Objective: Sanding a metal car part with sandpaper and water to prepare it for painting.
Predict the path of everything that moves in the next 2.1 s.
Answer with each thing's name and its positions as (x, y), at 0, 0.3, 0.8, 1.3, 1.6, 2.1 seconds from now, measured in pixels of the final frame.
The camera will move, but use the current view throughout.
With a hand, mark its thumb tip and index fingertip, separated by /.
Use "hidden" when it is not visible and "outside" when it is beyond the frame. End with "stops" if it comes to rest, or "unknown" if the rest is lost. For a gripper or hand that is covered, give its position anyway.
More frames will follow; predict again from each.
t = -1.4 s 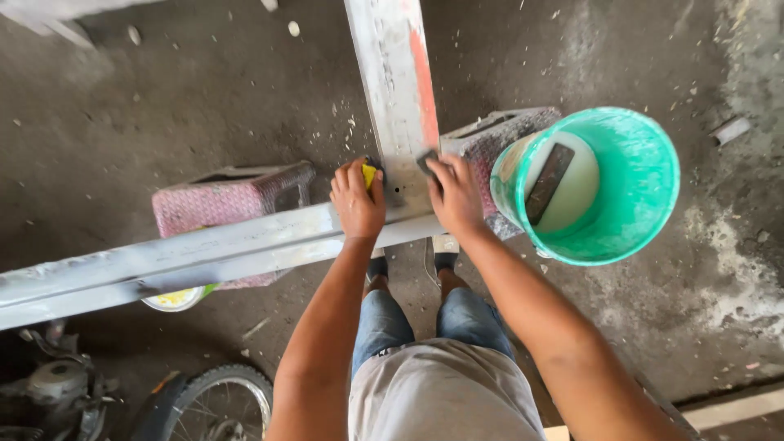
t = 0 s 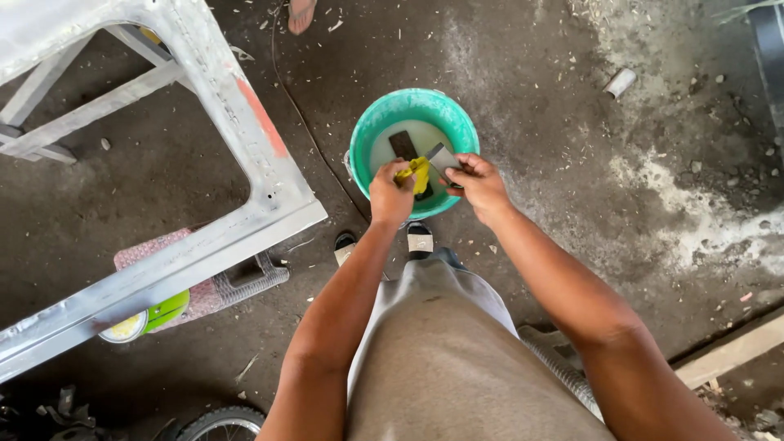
folded gray sandpaper: (445, 164) (444, 161) (439, 172) (426, 173) (431, 170) (391, 165)
left hand: (413, 176)/(406, 164) (426, 181)/(426, 164) (425, 177)/(418, 154) (421, 185)/(420, 170) (422, 177)/(422, 172) (388, 171)/(384, 168)
right hand: (450, 170)/(450, 158) (449, 168)/(451, 159) (448, 176)/(448, 164) (433, 178)/(434, 163) (433, 172)/(431, 154) (422, 161)/(421, 158)

